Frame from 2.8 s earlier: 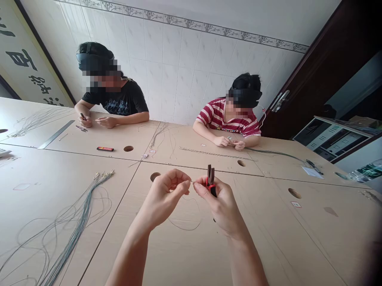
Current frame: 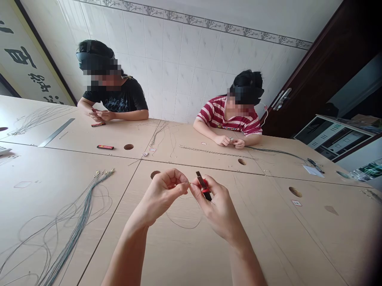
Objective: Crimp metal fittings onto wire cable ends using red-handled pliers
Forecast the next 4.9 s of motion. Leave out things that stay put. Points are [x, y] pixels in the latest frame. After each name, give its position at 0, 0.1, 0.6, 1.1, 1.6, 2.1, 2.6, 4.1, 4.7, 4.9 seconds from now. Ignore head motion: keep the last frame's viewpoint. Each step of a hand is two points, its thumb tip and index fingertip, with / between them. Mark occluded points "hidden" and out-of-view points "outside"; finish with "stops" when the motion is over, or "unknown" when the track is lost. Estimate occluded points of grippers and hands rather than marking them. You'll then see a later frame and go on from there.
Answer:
right hand: [192, 185]/[193, 192] [192, 185]/[193, 191] [194, 186]/[195, 191] [192, 184]/[193, 191] [195, 183]/[200, 194] [193, 184]/[199, 195] [193, 186]/[196, 193] [191, 186]/[197, 198] stops

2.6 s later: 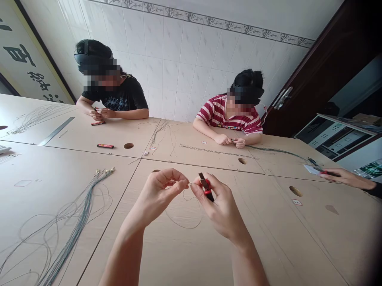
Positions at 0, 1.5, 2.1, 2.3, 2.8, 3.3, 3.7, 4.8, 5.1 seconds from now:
red-handled pliers: [207, 189] [206, 188] [207, 186] [208, 186] [210, 187] [208, 189] [207, 189] [215, 183] [218, 183]
left hand: [186, 180]/[186, 188] [186, 182]/[187, 189] [188, 183]/[188, 191] [189, 182]/[190, 189] [187, 178]/[191, 183] [189, 183]/[190, 190] [188, 184]/[190, 191] [189, 173]/[195, 184] [196, 180]/[196, 187]
right hand: [194, 185]/[197, 192] [192, 185]/[198, 197] [191, 184]/[199, 197] [193, 184]/[201, 196] [194, 184]/[200, 196] [194, 184]/[197, 194] [192, 186]/[197, 195] [199, 180]/[202, 191] [202, 178]/[204, 192]

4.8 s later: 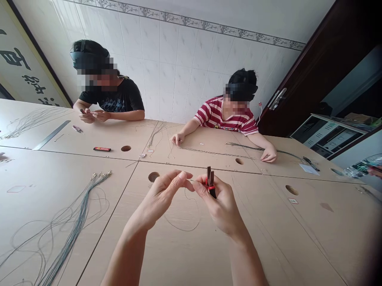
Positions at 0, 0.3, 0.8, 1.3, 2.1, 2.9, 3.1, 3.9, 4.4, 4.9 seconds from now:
red-handled pliers: [211, 184] [213, 184] [211, 184] [213, 183] [226, 182] [216, 183] [217, 182] [217, 181] [209, 184] [208, 194]
thin wire cable with metal fitting: [184, 230] [185, 232] [184, 233] [184, 234] [182, 238] [168, 200] [181, 209] [179, 225] [157, 215] [169, 191]
left hand: [185, 174]/[192, 186] [192, 182]/[192, 189] [194, 185]/[192, 193] [194, 186]/[193, 193] [207, 201]/[211, 191] [178, 180]/[187, 169] [201, 217]/[203, 226] [176, 167]/[169, 188] [126, 151]/[127, 140] [154, 151]/[174, 153]
right hand: [195, 182]/[199, 193] [198, 180]/[201, 193] [196, 181]/[200, 194] [198, 180]/[202, 193] [214, 173]/[214, 186] [207, 176]/[207, 184] [210, 176]/[211, 182] [210, 174]/[212, 181] [201, 178]/[202, 185] [192, 194]/[195, 205]

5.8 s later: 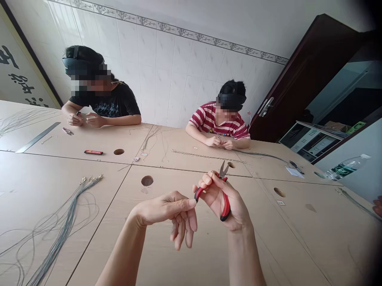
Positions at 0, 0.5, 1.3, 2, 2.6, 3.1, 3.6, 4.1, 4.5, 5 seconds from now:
red-handled pliers: [218, 182] [201, 184] [198, 196] [205, 191] [201, 191] [201, 186] stops
thin wire cable with metal fitting: [195, 204] [180, 199] [178, 185] [187, 178] [185, 179] [180, 177] [183, 178] stops
left hand: [198, 201]/[199, 236] [175, 203]/[179, 238] [175, 163]/[192, 168] [181, 174]/[184, 183] [182, 177]/[181, 186] [176, 174]/[174, 182] [180, 176]/[177, 185] stops
right hand: [212, 174]/[215, 181] [198, 174]/[197, 177] [185, 187]/[183, 194] [194, 180]/[192, 188] [190, 181]/[189, 187] [186, 182]/[185, 182] [189, 181]/[188, 182] [189, 181]/[189, 185] stops

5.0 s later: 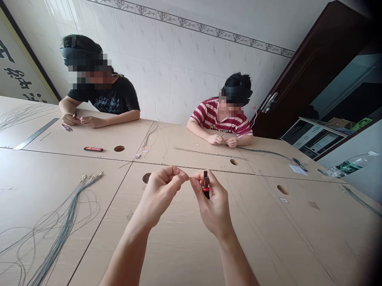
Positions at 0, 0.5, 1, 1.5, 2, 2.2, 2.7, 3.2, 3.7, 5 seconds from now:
left hand: [183, 175]/[183, 185] [188, 175]/[184, 178] [179, 182]/[185, 183] [183, 180]/[182, 186] [182, 180]/[181, 189] [181, 180]/[181, 189] [182, 179]/[180, 189] [183, 180]/[180, 188] [177, 178]/[177, 185] [178, 180]/[176, 186]
right hand: [193, 179]/[193, 186] [194, 179]/[194, 185] [193, 180]/[193, 184] [193, 180]/[193, 185] [192, 181]/[193, 187] [193, 181]/[192, 186] [192, 182]/[192, 187] [192, 182]/[193, 189] [196, 183]/[193, 183] [209, 183]/[206, 188]

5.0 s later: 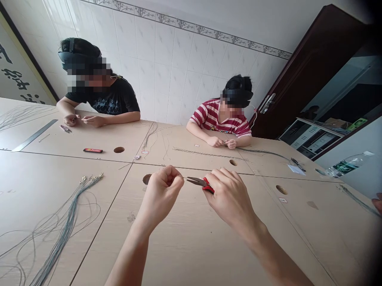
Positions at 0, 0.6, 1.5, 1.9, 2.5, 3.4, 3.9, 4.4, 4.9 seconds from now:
red-handled pliers: [205, 184] [208, 185] [207, 186] [207, 185] [208, 185] [211, 193] [212, 194] [205, 196] [202, 204]
thin wire cable with metal fitting: [184, 180] [188, 177] [188, 177] [189, 176] [190, 177] [187, 190] [184, 186] [183, 191] [181, 199]
left hand: [179, 181]/[178, 187] [180, 182]/[179, 189] [181, 182]/[183, 188] [181, 182]/[183, 188] [182, 182]/[184, 189] [186, 193]/[168, 199] [178, 177]/[169, 194] [164, 167]/[156, 184] [167, 170]/[156, 184]
right hand: [210, 184]/[207, 189] [213, 186]/[211, 191] [213, 187]/[211, 193] [213, 187]/[211, 192] [214, 187]/[215, 195] [218, 194]/[220, 201] [222, 194]/[224, 202] [212, 198]/[215, 206] [209, 205]/[214, 211]

